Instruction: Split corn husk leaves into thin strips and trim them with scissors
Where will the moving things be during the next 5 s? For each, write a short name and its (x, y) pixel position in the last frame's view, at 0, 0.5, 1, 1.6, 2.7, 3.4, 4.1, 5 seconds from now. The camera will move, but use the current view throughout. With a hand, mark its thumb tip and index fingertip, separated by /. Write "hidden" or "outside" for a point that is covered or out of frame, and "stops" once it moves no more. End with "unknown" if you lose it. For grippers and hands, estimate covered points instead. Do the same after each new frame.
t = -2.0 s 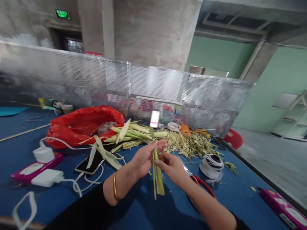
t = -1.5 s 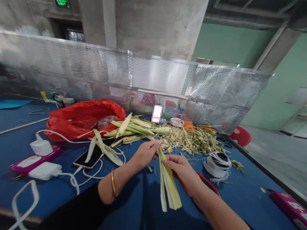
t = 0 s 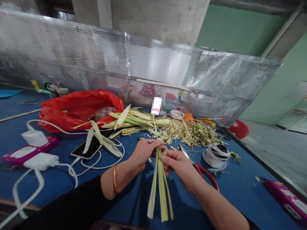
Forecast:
split pale green corn husk: (159, 160) (160, 153) (160, 156) (157, 149) (163, 152) (168, 155) (166, 160) (159, 153)
left hand: (163, 141)/(164, 144) (164, 141)/(164, 145) (165, 143)/(165, 149) (163, 143)/(163, 145) (163, 141)/(163, 141) (176, 163)/(174, 164) (171, 155)/(171, 158) (159, 141)/(163, 140)
right hand: (161, 154)/(165, 165) (164, 156)/(168, 161) (163, 157)/(167, 160) (171, 153)/(171, 156) (161, 153)/(164, 159) (171, 151)/(166, 147) (171, 147)/(170, 153) (157, 162)/(157, 168)

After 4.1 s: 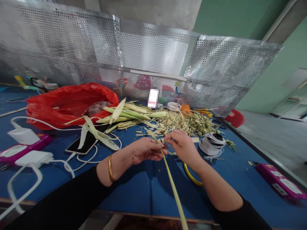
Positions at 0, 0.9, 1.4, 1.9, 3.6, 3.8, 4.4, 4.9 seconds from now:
split pale green corn husk: (162, 151) (155, 145) (158, 141) (164, 141) (152, 137) (156, 142) (164, 139) (167, 138)
left hand: (167, 146)/(167, 149) (155, 133)/(158, 132) (169, 148)/(171, 152) (167, 148)/(170, 149) (158, 136)/(160, 136) (162, 140)/(164, 140) (166, 136)/(163, 140) (168, 144)/(170, 140)
right hand: (166, 138)/(166, 144) (153, 153)/(154, 159) (167, 137)/(165, 134) (168, 137)/(171, 143) (157, 154)/(148, 150) (157, 153)/(151, 155) (167, 137)/(167, 140) (171, 136)/(171, 140)

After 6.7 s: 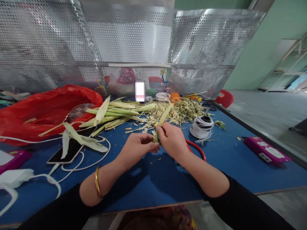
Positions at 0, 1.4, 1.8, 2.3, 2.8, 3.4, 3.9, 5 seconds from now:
split pale green corn husk: (156, 135) (151, 127) (150, 130) (150, 134) (151, 134) (151, 135) (150, 136) (160, 151)
left hand: (161, 144)/(160, 144) (148, 130)/(146, 129) (150, 132)/(148, 132) (151, 134)/(152, 134) (152, 135)/(152, 135) (152, 137)/(152, 137) (155, 142)/(157, 144) (163, 157)/(163, 158)
right hand: (159, 127)/(160, 134) (161, 122)/(159, 127) (157, 127)/(164, 140) (154, 133)/(162, 144) (154, 133)/(163, 144) (153, 135)/(164, 145) (151, 136)/(152, 136) (163, 119)/(164, 118)

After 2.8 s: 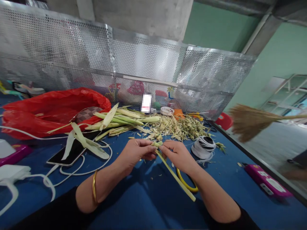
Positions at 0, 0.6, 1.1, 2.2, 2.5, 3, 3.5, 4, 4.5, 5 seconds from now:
split pale green corn husk: (157, 146) (157, 147) (156, 149) (165, 165) (157, 148) (158, 144) (151, 141) (151, 145) (149, 143) (145, 142)
left hand: (159, 148)/(158, 148) (159, 149)/(158, 150) (161, 155)/(162, 158) (168, 172)/(167, 174) (161, 152)/(160, 153) (161, 145)/(157, 150) (150, 136)/(150, 138) (156, 143)/(155, 144) (152, 139)/(153, 141) (149, 136)/(149, 136)
right hand: (160, 146)/(168, 158) (159, 148)/(169, 160) (156, 148)/(158, 149) (171, 134)/(172, 133) (162, 151)/(158, 141) (163, 139)/(164, 142) (159, 140)/(157, 146) (149, 153)/(150, 157) (149, 156)/(153, 163) (148, 165)/(154, 170)

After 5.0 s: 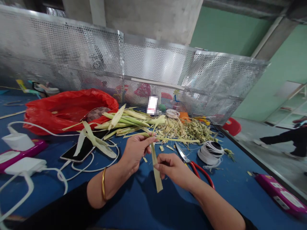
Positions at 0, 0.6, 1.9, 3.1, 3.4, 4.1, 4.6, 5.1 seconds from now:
split pale green corn husk: (153, 143) (161, 145) (162, 150) (162, 150) (163, 150) (161, 146) (160, 147) (158, 145)
left hand: (157, 137)/(156, 138) (164, 144)/(163, 146) (169, 149)/(169, 157) (166, 157)/(165, 163) (168, 160)/(167, 166) (161, 142)/(162, 148) (162, 142)/(162, 149) (163, 145)/(162, 147)
right hand: (155, 166)/(160, 172) (168, 142)/(167, 146) (167, 143)/(167, 151) (167, 147)/(166, 148) (163, 150)/(166, 155) (167, 147)/(168, 151) (167, 150)/(164, 155) (167, 150)/(165, 155)

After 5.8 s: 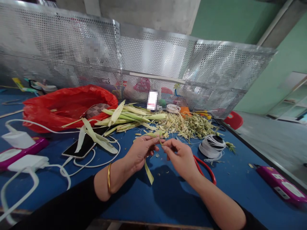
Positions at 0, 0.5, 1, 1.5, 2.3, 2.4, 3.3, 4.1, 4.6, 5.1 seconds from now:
split pale green corn husk: (159, 140) (159, 141) (163, 147) (162, 149) (162, 143) (161, 143) (166, 141) (165, 139) (160, 139) (160, 141)
left hand: (162, 139)/(163, 141) (160, 135)/(163, 139) (166, 149)/(166, 152) (166, 155)/(168, 158) (161, 140)/(163, 144) (163, 141)/(162, 146) (169, 145)/(170, 146) (164, 140)/(163, 139) stops
right hand: (163, 146)/(166, 152) (165, 141)/(166, 149) (165, 142)/(168, 148) (163, 144)/(164, 146) (168, 144)/(173, 153) (165, 151)/(169, 157) (171, 137)/(174, 145) (170, 138)/(171, 143) (154, 150)/(151, 150) (155, 150)/(154, 150)

